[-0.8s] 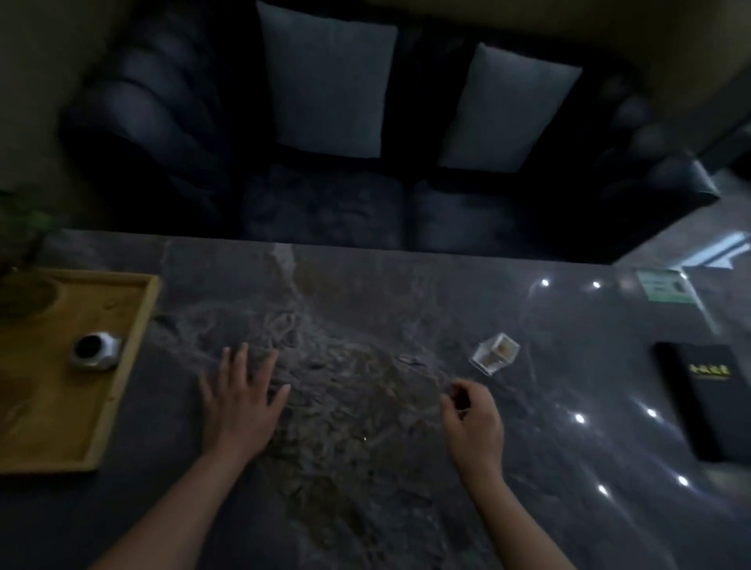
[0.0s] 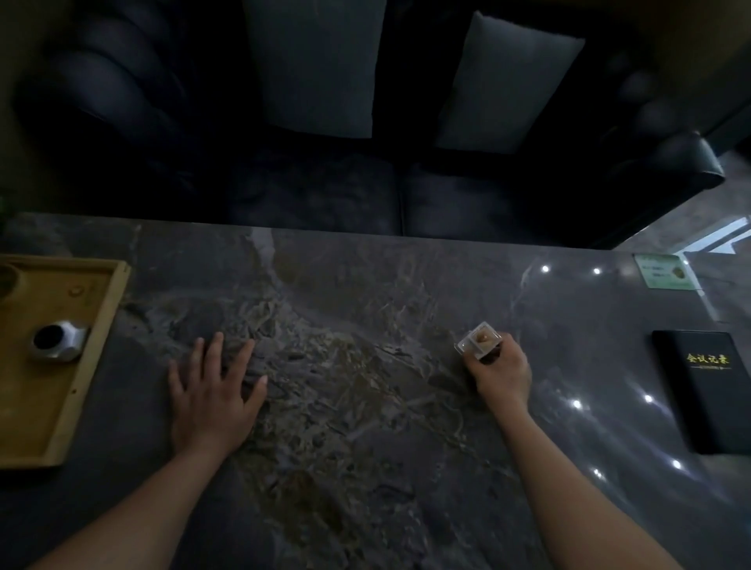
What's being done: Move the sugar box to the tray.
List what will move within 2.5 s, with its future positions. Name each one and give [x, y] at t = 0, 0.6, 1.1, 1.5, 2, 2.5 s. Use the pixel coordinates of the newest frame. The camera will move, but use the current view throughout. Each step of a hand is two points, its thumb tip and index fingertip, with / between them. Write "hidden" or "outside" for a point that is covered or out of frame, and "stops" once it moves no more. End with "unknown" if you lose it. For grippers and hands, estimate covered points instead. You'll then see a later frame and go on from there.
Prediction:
small clear plastic sugar box: [480, 343] [374, 335] [154, 305] [70, 258] [53, 280] [62, 281]
left hand: [262, 382]/[246, 346] [219, 395]/[208, 362] [180, 422]/[170, 387] stops
right hand: [465, 353]/[481, 350] [364, 354]/[381, 344] [162, 327]/[174, 305] [76, 282]/[91, 263] [70, 304]/[87, 280] [65, 298]/[90, 263]

